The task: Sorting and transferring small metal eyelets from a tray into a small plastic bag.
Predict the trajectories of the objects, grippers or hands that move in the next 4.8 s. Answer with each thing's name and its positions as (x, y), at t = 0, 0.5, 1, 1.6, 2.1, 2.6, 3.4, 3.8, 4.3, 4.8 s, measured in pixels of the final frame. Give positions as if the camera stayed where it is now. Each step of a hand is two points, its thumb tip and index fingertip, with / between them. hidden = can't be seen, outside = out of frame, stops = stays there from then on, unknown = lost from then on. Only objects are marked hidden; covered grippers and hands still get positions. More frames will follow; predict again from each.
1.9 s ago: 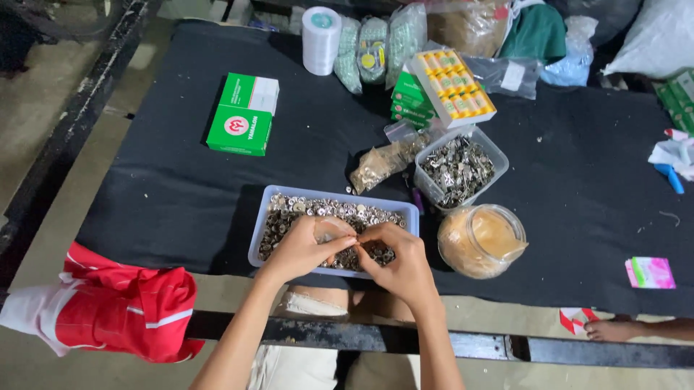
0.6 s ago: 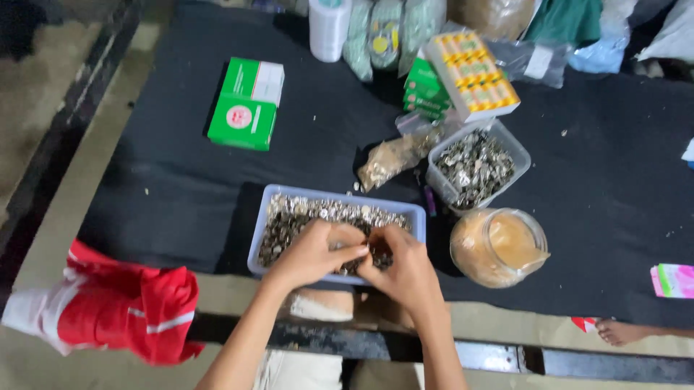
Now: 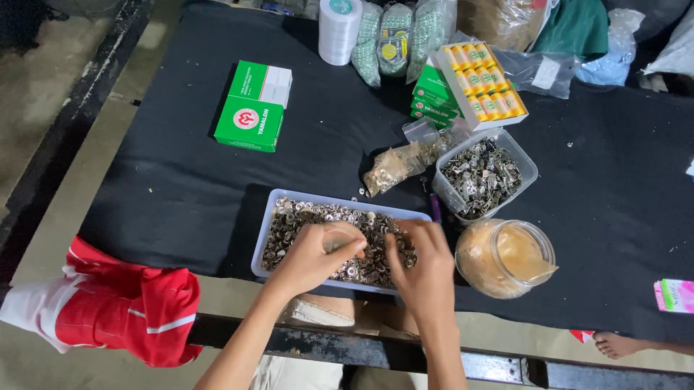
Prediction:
small clear plastic bag: (339, 239) (340, 239) (375, 252) (345, 243) (365, 234) (362, 252) (353, 227) (348, 226) (344, 225) (348, 237)
blue plastic tray of metal eyelets: (343, 242) (343, 242) (371, 250) stops
round clear jar with tan contents: (504, 258) (504, 258) (520, 261) stops
left hand: (365, 244)/(367, 249) (363, 240)/(366, 234) (397, 250)/(401, 243) (366, 248)/(364, 225) (380, 236)/(388, 222) (380, 264)/(383, 244) (363, 229)/(369, 219) (356, 219)/(366, 213) (350, 221)/(359, 212) (368, 248)/(368, 222)
right hand: (390, 236)/(395, 222) (419, 247)/(430, 235) (449, 252)/(460, 239) (379, 281)/(388, 286) (402, 236)/(396, 240) (394, 249)/(393, 249) (404, 238)/(408, 222) (383, 241)/(393, 223) (374, 249)/(386, 222) (391, 258)/(387, 224)

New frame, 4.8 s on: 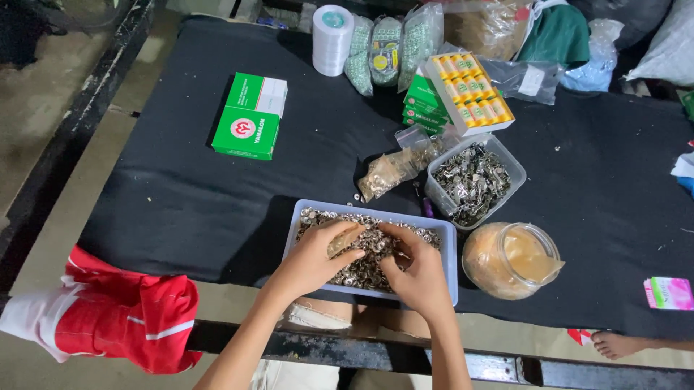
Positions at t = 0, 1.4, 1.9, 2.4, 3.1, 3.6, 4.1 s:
small clear plastic bag: (344, 239) (341, 244) (345, 250) (347, 253) (348, 239) (311, 223) (335, 231)
left hand: (364, 249)/(364, 225) (363, 250)/(364, 242) (365, 252)/(369, 245) (375, 267)/(355, 265) (361, 250)/(345, 255) (302, 215)/(322, 206) (346, 237)/(348, 215)
right hand: (387, 260)/(382, 226) (362, 255)/(364, 248) (365, 258)/(363, 249) (383, 246)/(379, 247) (384, 243)/(377, 236) (309, 278)/(356, 221) (370, 258)/(374, 236)

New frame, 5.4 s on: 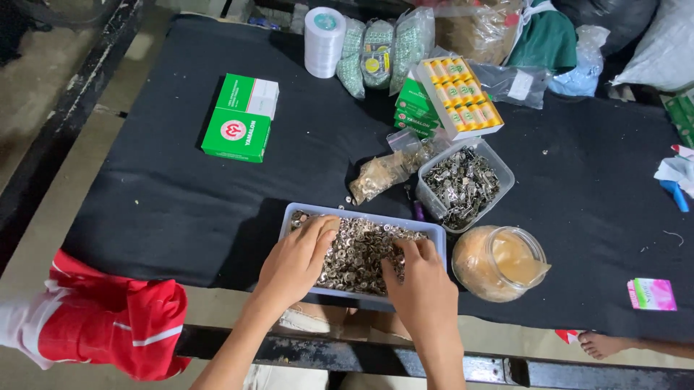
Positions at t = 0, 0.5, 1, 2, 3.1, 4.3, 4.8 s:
small clear plastic bag: (324, 229) (327, 235) (339, 227) (339, 233) (338, 228) (332, 222) (341, 232)
left hand: (331, 235)/(336, 220) (333, 233)/(341, 226) (341, 222)/(354, 225) (356, 242)/(360, 221) (355, 230)/(357, 219) (331, 211)/(346, 212) (358, 237)/(361, 223)
right hand: (385, 261)/(396, 244) (341, 266)/(373, 236) (367, 246)/(373, 234) (367, 245)/(362, 239) (367, 260)/(360, 246) (350, 255)/(351, 241) (383, 238)/(374, 233)

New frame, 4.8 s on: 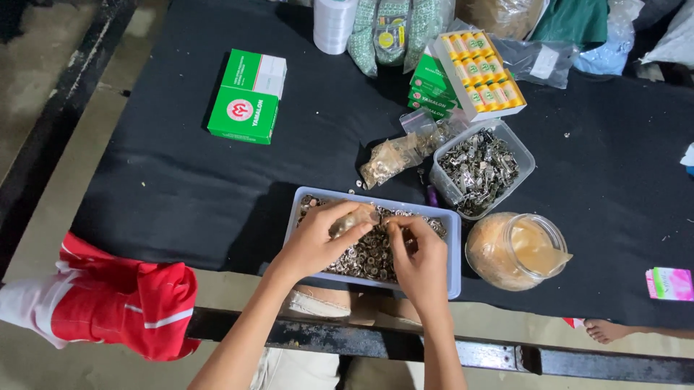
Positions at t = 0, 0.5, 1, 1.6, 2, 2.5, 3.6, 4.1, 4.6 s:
small clear plastic bag: (354, 220) (356, 231) (334, 201) (320, 191) (309, 187) (310, 185) (317, 190) (350, 214) (334, 207)
left hand: (372, 226)/(375, 210) (365, 220)/(374, 222) (349, 206)/(350, 180) (340, 197)/(337, 179) (325, 190)/(313, 167) (322, 189)/(310, 163) (327, 191)/(316, 164) (361, 214)/(363, 218) (354, 208)/(349, 188)
right hand: (397, 225)/(387, 220) (383, 230)/(380, 218) (362, 249)/(358, 237) (335, 266)/(351, 218) (341, 248)/(342, 229) (330, 263)/(328, 250) (347, 259)/(348, 257) (385, 228)/(385, 216) (369, 252)/(360, 240)

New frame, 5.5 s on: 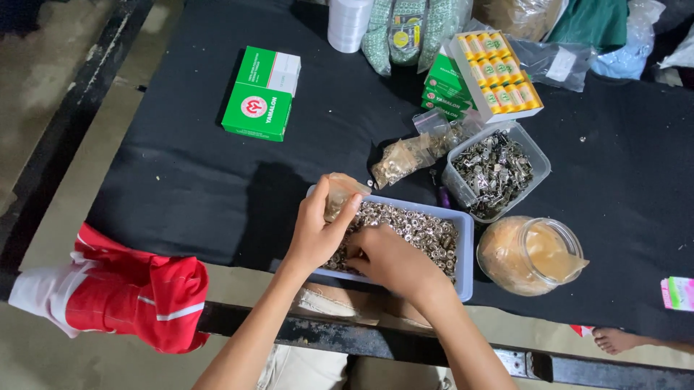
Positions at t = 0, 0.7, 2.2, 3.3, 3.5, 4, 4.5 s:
small clear plastic bag: (343, 195) (348, 201) (341, 200) (363, 224) (361, 235) (358, 231) (360, 228)
left hand: (357, 197)/(350, 188) (363, 197)/(362, 192) (359, 198)/(357, 198) (380, 237)/(387, 229) (384, 244)/(391, 235) (381, 239)/(392, 227) (384, 242)/(389, 227)
right hand: (350, 263)/(351, 263) (338, 265)/(339, 262) (358, 262)/(356, 246) (398, 236)/(396, 229) (392, 239)/(388, 232) (391, 242)/(390, 230) (399, 236)/(394, 229)

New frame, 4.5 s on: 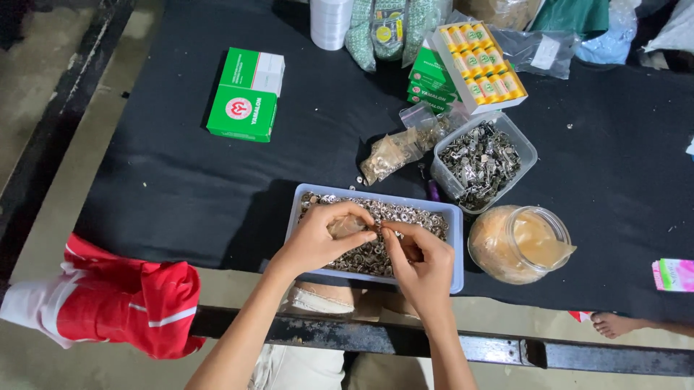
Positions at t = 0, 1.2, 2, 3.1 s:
small clear plastic bag: (347, 225) (356, 233) (354, 232) (333, 193)
left hand: (372, 238)/(376, 223) (372, 256)/(385, 202) (374, 255)/(381, 193) (357, 207)/(338, 191)
right hand: (387, 232)/(382, 225) (377, 242)/(372, 236) (371, 246)/(375, 227) (368, 245)/(371, 226)

